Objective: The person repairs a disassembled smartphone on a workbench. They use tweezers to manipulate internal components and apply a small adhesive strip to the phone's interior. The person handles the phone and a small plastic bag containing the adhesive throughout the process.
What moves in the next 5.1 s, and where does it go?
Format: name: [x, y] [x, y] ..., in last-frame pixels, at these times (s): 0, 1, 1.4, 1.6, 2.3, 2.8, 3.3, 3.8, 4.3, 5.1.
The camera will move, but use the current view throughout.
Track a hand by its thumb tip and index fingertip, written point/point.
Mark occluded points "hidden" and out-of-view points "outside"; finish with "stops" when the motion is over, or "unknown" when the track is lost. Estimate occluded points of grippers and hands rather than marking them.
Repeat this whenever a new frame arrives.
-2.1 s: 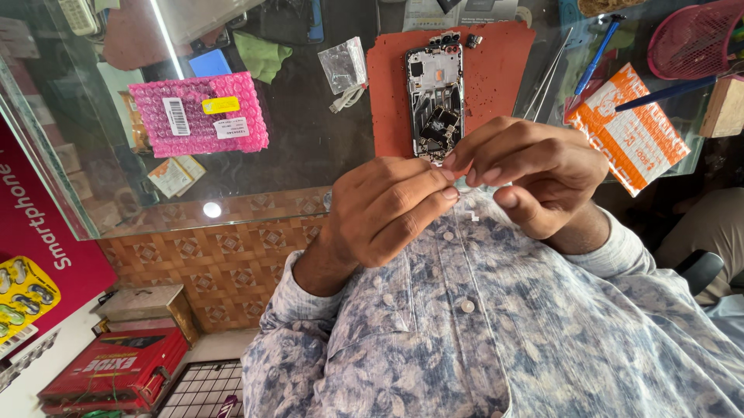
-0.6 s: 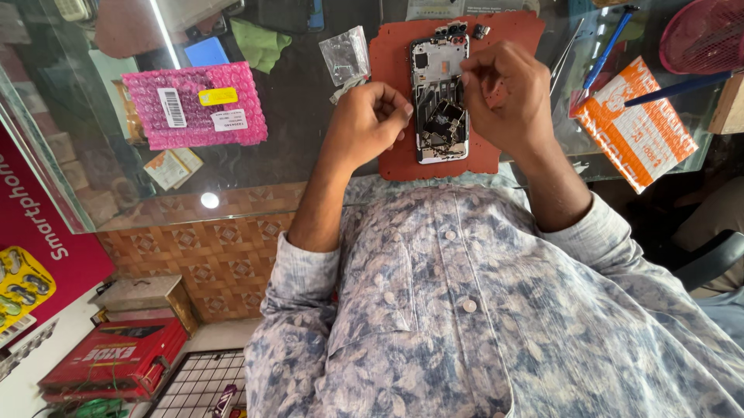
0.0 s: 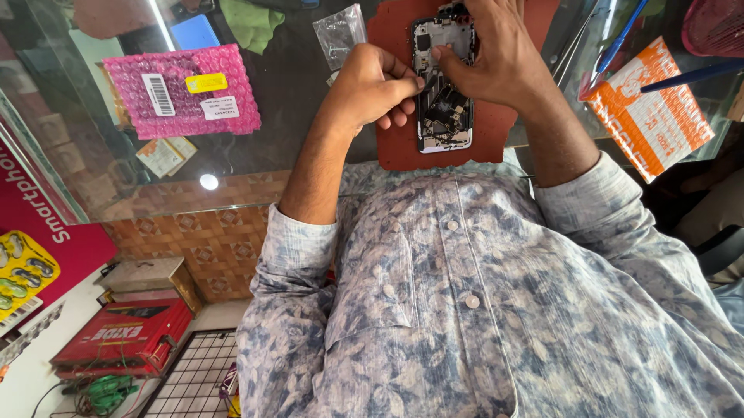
left hand: [419, 80]/[413, 88] [419, 77]/[416, 91] [421, 75]/[415, 90] [421, 73]/[416, 86] [413, 78]/[417, 82] [411, 78]/[416, 81] [408, 67]/[405, 79] [410, 71]/[403, 81] [417, 77]/[404, 84] [443, 106]/[439, 91]
right hand: [444, 51]/outside [437, 57]/[434, 16] [438, 57]/[435, 17] [440, 58]/[437, 16] [472, 17]/[472, 0] [463, 27]/[460, 9] [439, 57]/[452, 3] [437, 70]/[453, 4] [449, 56]/outside [496, 74]/[482, 56]

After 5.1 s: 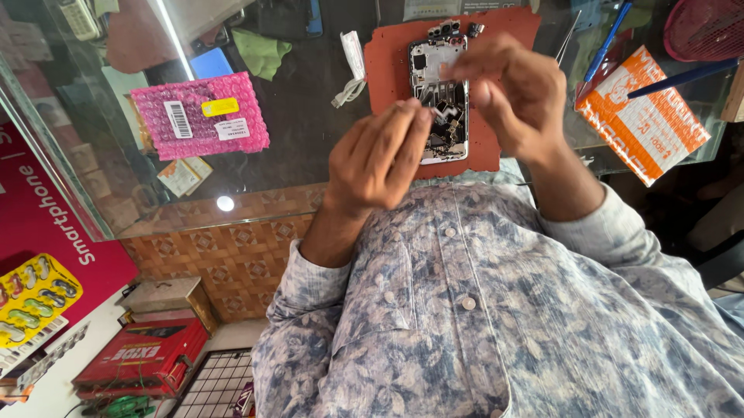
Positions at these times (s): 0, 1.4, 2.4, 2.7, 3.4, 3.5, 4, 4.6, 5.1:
small adhesive strip: hidden [451, 136] [419, 119] [442, 110] [436, 96] [430, 93] [424, 90] [419, 87] [413, 85]
left hand: [431, 121]/[426, 107] [440, 140]/[439, 137] [404, 120]/[414, 118] [406, 116]/[417, 126] [411, 109]/[423, 108] [421, 108]/[421, 99] [416, 89]/[415, 102] stops
right hand: [477, 91]/[464, 75] [461, 132]/[468, 121] [481, 113]/[483, 109] [456, 119]/[449, 93] [441, 83]/[441, 87] [437, 78]/[436, 85] [445, 53]/[447, 52] [431, 75]/[438, 70] [424, 75]/[436, 71]

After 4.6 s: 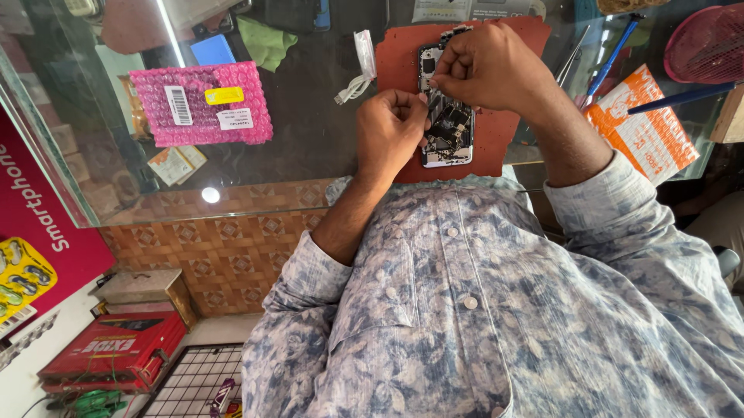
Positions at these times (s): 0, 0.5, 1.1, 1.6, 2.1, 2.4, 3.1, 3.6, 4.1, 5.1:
left hand: [425, 96]/[424, 110] [423, 96]/[422, 111] [423, 95]/[423, 112] [424, 95]/[423, 110] [424, 95]/[424, 110] [427, 95]/[424, 109] [424, 94]/[422, 107] [425, 94]/[423, 107] [422, 95]/[424, 107] [427, 118]/[393, 91]
right hand: [441, 83]/[448, 78] [434, 81]/[446, 78] [431, 79]/[444, 75] [431, 79]/[444, 77] [434, 81]/[444, 76] [434, 82]/[443, 74] [436, 82]/[444, 76] [435, 80]/[448, 72] [474, 66]/[481, 63] [452, 135]/[468, 116]

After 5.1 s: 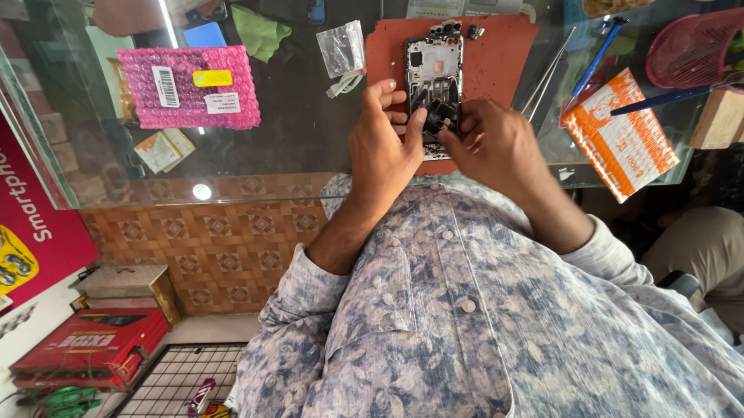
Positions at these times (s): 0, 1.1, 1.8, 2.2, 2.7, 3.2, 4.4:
disassembled smartphone: [434, 99] [465, 140] [453, 171] [451, 165] [443, 172] stops
left hand: [423, 112]/[392, 83] [445, 167]/[422, 100] [422, 161]/[417, 162] [416, 156]/[410, 158] [431, 179]/[428, 176] [418, 171]/[414, 175] [418, 173]/[415, 177]
right hand: [447, 131]/[464, 112] [484, 100]/[484, 70] [461, 120]/[444, 94] [464, 119]/[462, 102] [451, 141]/[445, 96] [455, 148]/[455, 97] [430, 149]/[450, 99]

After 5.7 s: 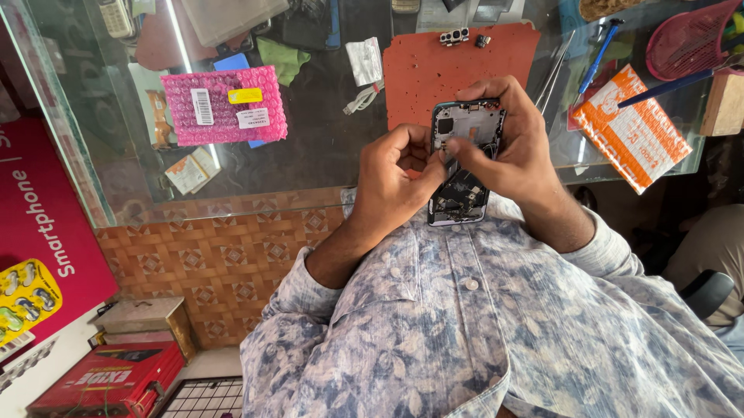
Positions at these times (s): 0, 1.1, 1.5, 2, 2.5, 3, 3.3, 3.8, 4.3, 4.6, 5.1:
left hand: [442, 156]/[436, 149] [450, 178]/[445, 158] [448, 166]/[445, 149] [421, 159]/[428, 138] [433, 161]/[432, 149] [436, 164]/[427, 152] [436, 163]/[430, 155] [431, 160]/[430, 157] stops
right hand: [457, 145]/[469, 101] [455, 159]/[475, 113] [469, 154]/[477, 106] [476, 142]/[477, 92] [458, 147]/[478, 92] [462, 144]/[480, 94] [464, 145]/[480, 95] [463, 150]/[480, 94] [454, 157]/[479, 98] [451, 157]/[477, 95] [448, 159]/[473, 93]

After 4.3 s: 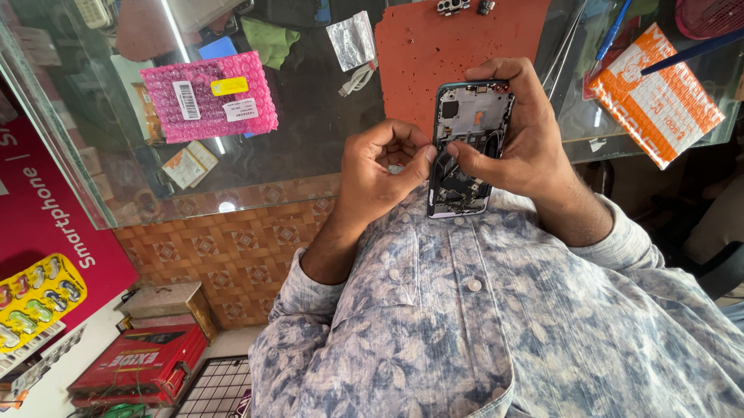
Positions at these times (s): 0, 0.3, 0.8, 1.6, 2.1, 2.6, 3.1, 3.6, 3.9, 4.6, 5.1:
disassembled smartphone: [468, 151] [464, 152] [466, 151] [468, 154] [471, 150] [471, 150] [466, 145] [434, 147] [439, 114] [447, 121] [445, 124]
metal tweezers: [564, 49] [564, 49] [564, 49] [564, 49] [564, 49] [564, 49] [564, 49] [564, 49] [565, 35] [590, 163] [573, 157]
left hand: [431, 152]/[425, 143] [427, 152]/[429, 137] [430, 152]/[437, 144] [436, 159]/[439, 151] [431, 160]/[441, 146] [434, 157]/[440, 144] [425, 148]/[437, 122] [414, 134]/[417, 72] [405, 138]/[378, 52] [438, 213]/[357, 95] [439, 221]/[352, 98]
right hand: [456, 149]/[480, 84] [452, 150]/[478, 81] [449, 152]/[474, 79] [449, 151]/[480, 87] [452, 148]/[486, 85] [453, 148]/[486, 84] [447, 143]/[480, 68] [515, 66]/[526, 56] [567, 66]/[580, 57] [550, 180]/[572, 159] [536, 167]/[557, 147]

